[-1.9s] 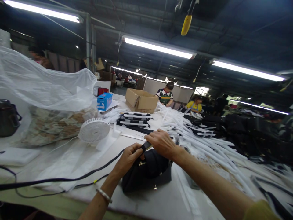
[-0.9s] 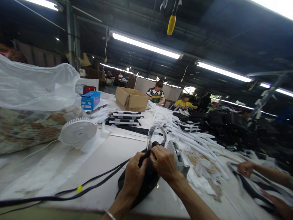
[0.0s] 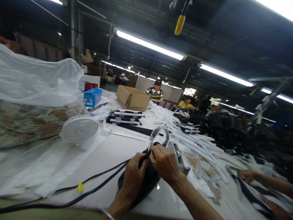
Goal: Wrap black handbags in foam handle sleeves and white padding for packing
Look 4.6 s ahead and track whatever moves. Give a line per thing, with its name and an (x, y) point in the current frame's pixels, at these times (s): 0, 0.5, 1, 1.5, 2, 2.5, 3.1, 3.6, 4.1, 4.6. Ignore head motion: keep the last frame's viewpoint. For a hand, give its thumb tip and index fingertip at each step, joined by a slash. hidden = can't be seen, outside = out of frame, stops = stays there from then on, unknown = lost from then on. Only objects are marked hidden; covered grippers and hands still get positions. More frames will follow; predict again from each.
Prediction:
black handbag: (146, 177) (145, 178) (144, 174) (141, 174) (139, 175) (140, 174) (138, 175) (138, 175) (139, 173) (146, 163)
left hand: (145, 160)/(147, 158) (142, 157)/(141, 149) (142, 153)/(140, 146) (139, 149)/(145, 145) (138, 150)/(143, 150) (138, 146)/(139, 149) (136, 150)/(141, 145) (135, 146)/(136, 150) (131, 158)/(133, 162) (127, 166)/(129, 172)
right hand: (154, 150)/(153, 156) (149, 151)/(149, 157) (147, 155)/(147, 156) (143, 155)/(139, 152) (143, 154)/(139, 161) (144, 154)/(139, 160) (140, 152)/(136, 150) (137, 154)/(134, 153) (139, 157)/(140, 158) (140, 175)/(140, 179)

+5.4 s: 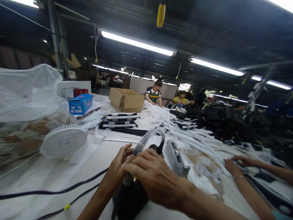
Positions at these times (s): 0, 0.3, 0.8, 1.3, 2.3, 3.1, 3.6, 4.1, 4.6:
black handbag: (135, 189) (148, 176) (143, 165) (143, 165) (140, 163) (136, 159) stops
left hand: (130, 156)/(130, 147) (144, 150)/(139, 161) (125, 148)/(127, 154) unknown
right hand: (134, 182)/(125, 177) (141, 140)/(136, 135) (152, 146)/(151, 138) (151, 140)/(148, 142) (162, 142)/(159, 140) (164, 184)/(162, 188) (195, 184)/(196, 176) (195, 185)/(194, 180) (201, 186)/(197, 181)

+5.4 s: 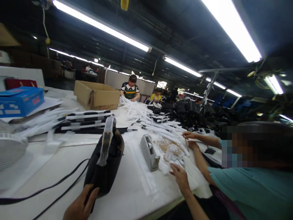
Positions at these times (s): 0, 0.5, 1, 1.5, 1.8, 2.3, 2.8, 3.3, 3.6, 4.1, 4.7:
black handbag: (106, 161) (106, 161) (106, 161) (106, 161) (106, 161) (104, 160) (99, 161) stops
clear plastic strap sleeve: (173, 159) (170, 161) outside outside outside outside outside outside outside outside outside
right hand: (172, 164)/(171, 164) (169, 164)/(169, 163) (114, 213)/(115, 217) (101, 192)/(104, 190) (89, 203)/(94, 196) (85, 203)/(93, 203) (80, 200)/(88, 197) (81, 199)/(89, 197) (80, 201)/(87, 197) (79, 202)/(87, 198) (80, 206)/(87, 202)

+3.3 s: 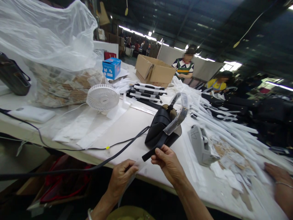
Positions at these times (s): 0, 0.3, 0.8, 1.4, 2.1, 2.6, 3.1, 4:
clear plastic strap sleeve: (129, 182) (129, 182) (130, 184) (131, 183) (139, 170) (133, 176) (133, 181) (147, 158)
left hand: (137, 166)/(136, 170) (138, 167)/(136, 172) (138, 170)/(136, 177) (139, 167)/(137, 172) (141, 164)/(140, 168) (137, 163)/(134, 170) (138, 166)/(135, 173) (149, 148)/(149, 154)

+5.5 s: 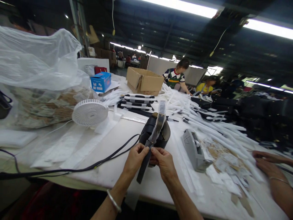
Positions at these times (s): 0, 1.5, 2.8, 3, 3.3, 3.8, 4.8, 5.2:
black handbag: (155, 134) (153, 136) (154, 136) (155, 136) (155, 137) (156, 137) (155, 140) (156, 140)
clear plastic strap sleeve: (139, 177) (140, 181) (142, 179) (148, 154) (149, 152) (150, 150) stops
left hand: (148, 146)/(145, 152) (149, 153)/(153, 152) (152, 147)/(154, 156) (153, 148)/(150, 157) (153, 148)/(149, 157) (155, 150)/(150, 155) stops
right hand: (152, 147)/(150, 150) (149, 143)/(153, 150) (153, 142)/(155, 153) (153, 142)/(154, 153) (152, 142)/(154, 152) (158, 142)/(156, 151) (206, 151)/(206, 155) (215, 163)/(219, 170)

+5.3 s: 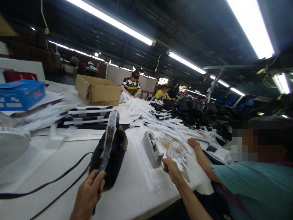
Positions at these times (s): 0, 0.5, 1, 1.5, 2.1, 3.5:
black handbag: (109, 158) (106, 158) (103, 156) stops
clear plastic strap sleeve: (102, 169) (100, 173) (98, 175) (96, 190) (95, 192) (96, 187)
piece of clear tape: (162, 160) (132, 172) (101, 171) (103, 175) (99, 177) (99, 176)
left hand: (105, 171)/(103, 177) (104, 173)/(101, 184) (101, 174)/(100, 185) (98, 176)/(103, 182) (100, 175)/(100, 187) (97, 178)/(100, 185)
right hand: (163, 159)/(167, 163) (133, 168)/(135, 173) (102, 169)/(109, 173) (101, 174)/(103, 175) (99, 176)/(98, 182) (100, 176)/(107, 180)

